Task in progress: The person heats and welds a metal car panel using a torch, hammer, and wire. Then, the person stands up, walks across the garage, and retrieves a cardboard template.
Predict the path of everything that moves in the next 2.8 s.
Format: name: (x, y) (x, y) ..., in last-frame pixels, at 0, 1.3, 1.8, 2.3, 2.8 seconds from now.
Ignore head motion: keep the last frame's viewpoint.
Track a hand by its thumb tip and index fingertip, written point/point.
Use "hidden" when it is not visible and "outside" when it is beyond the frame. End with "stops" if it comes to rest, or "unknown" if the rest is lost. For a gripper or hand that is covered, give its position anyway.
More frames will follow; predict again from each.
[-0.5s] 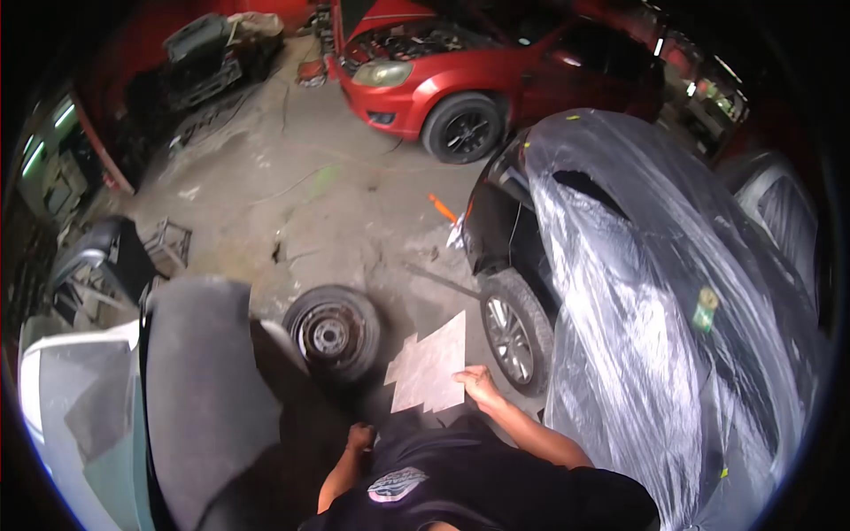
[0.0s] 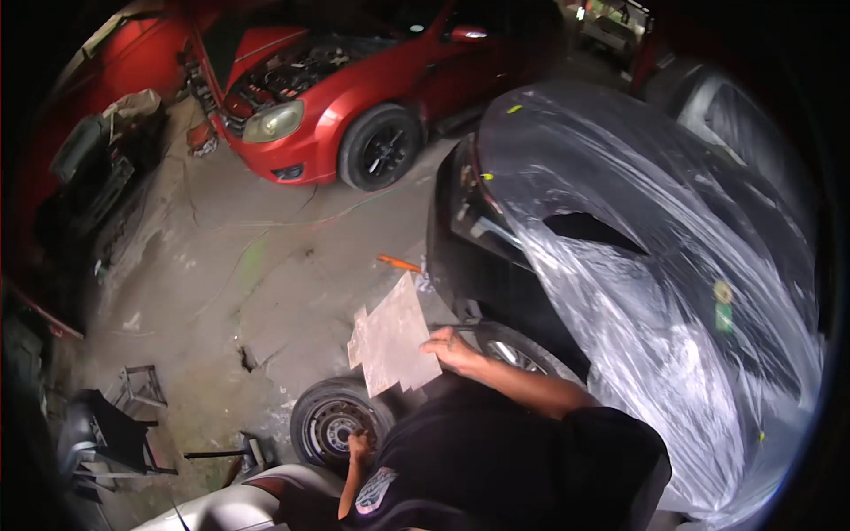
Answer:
notched cardboard template: (393, 339) hidden (183, 216) (169, 227) (139, 231)
left hand: (364, 432)/(368, 433) (169, 319)/(174, 322) (165, 309)/(166, 311) (106, 288)/(109, 287) (106, 288)/(108, 289)
right hand: (422, 349)/(420, 351) (287, 226)/(294, 230) (188, 210)/(190, 210) (167, 220)/(173, 222) (142, 221)/(144, 221)

